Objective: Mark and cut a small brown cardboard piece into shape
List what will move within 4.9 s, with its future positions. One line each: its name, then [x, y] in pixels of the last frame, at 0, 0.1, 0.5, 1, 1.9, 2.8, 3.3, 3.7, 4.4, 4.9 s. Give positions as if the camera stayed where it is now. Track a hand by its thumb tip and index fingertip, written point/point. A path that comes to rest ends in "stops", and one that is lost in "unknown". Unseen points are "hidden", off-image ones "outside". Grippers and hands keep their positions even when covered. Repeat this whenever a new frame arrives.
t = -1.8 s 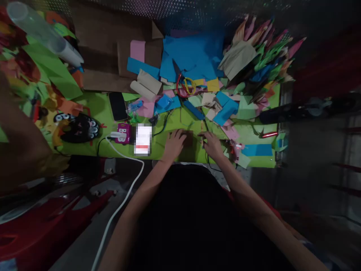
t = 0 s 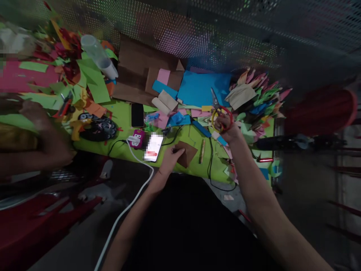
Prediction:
red-handled scissors: [218, 113] [223, 130] [223, 154] [220, 165] stops
right hand: [212, 116]/[212, 118] [217, 136]/[217, 131] [220, 158]/[210, 146] [219, 172]/[207, 163] [217, 172]/[207, 164] [216, 173]/[207, 165] [215, 172]/[207, 164] [216, 172]/[208, 165] [214, 171]/[209, 165] [212, 169]/[209, 165]

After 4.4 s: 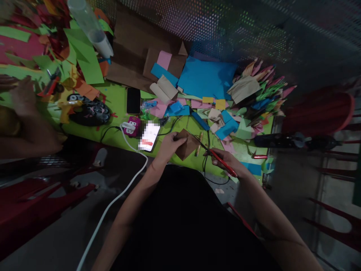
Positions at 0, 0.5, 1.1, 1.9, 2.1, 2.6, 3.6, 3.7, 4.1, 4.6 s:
small brown cardboard piece: [187, 144] [187, 144] [187, 144] [189, 148] [189, 148] [189, 148] [190, 148] [191, 149] stops
left hand: [186, 139]/[183, 139] [186, 138]/[183, 139] [186, 139]/[183, 140] [189, 142]/[185, 144] [189, 142]/[184, 144] [189, 139]/[184, 145] [192, 142]/[188, 145] [193, 143]/[188, 146] stops

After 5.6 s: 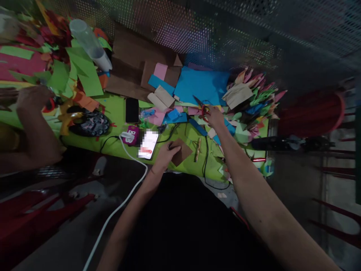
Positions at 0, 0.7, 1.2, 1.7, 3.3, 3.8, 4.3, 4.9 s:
small brown cardboard piece: [180, 151] [188, 147] [184, 150] [182, 149] [178, 147] [180, 147] stops
yellow pencil: [197, 149] [197, 149] [197, 149] [201, 149] hidden hidden [204, 142] [193, 137]
left hand: [180, 147]/[179, 144] [180, 145]/[179, 142] [180, 151]/[183, 143] [180, 153]/[175, 141] [177, 159]/[180, 149] stops
right hand: [207, 114]/[207, 107] [193, 146]/[195, 150] [189, 148]/[187, 148] [198, 150]/[199, 146] [198, 180]/[197, 180] [191, 148]/[186, 141] [212, 148]/[200, 150] [195, 141]/[196, 143]

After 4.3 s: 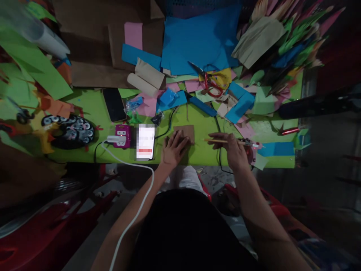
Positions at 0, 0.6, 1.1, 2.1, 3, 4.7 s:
small brown cardboard piece: [184, 135] [186, 135] [185, 135] [185, 136] [183, 137] [176, 135]
yellow pencil: [221, 141] [208, 129] [210, 131] [210, 132] [212, 143] hidden
left hand: [184, 148]/[188, 138] [184, 148]/[187, 138] [184, 149]/[188, 139] [184, 149]/[188, 138] [183, 146]/[183, 135] [180, 144]/[178, 133]
right hand: [226, 133]/[210, 138] [200, 126]/[203, 128] [199, 126]/[202, 129] [200, 129]/[202, 132] [202, 135]/[198, 130] unknown

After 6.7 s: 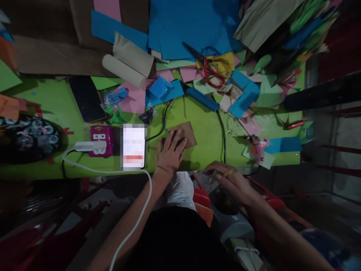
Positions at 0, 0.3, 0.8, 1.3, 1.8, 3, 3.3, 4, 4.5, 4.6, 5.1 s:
yellow pencil: [224, 175] [217, 127] [214, 126] [214, 127] [215, 129] [219, 146] [219, 145] [212, 127] [213, 130] [214, 132] [217, 145]
right hand: [212, 174]/[201, 174] [212, 122]/[203, 127] [200, 124]/[203, 125] [200, 125]/[202, 126] [201, 127]/[203, 129] [205, 145]/[205, 147] [206, 144]/[207, 146] [199, 125]/[201, 126] [199, 128]/[202, 130] [199, 130]/[202, 132] [202, 145]/[204, 146]

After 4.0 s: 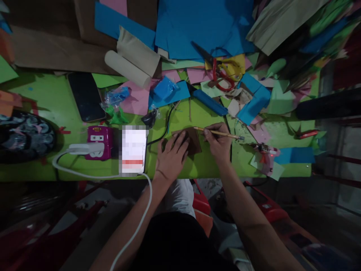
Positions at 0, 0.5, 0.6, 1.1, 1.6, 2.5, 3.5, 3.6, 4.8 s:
yellow pencil: [219, 133] [220, 137] [221, 138] [223, 153] [226, 152] [217, 135] [224, 154] [222, 147] [218, 147]
right hand: [205, 130]/[207, 131] [204, 133]/[208, 135] [204, 136]/[208, 138] [208, 151]/[210, 153] [211, 150]/[214, 151] [202, 132]/[204, 135] [207, 152]/[209, 153] [207, 145]/[210, 146] [201, 146]/[203, 148]

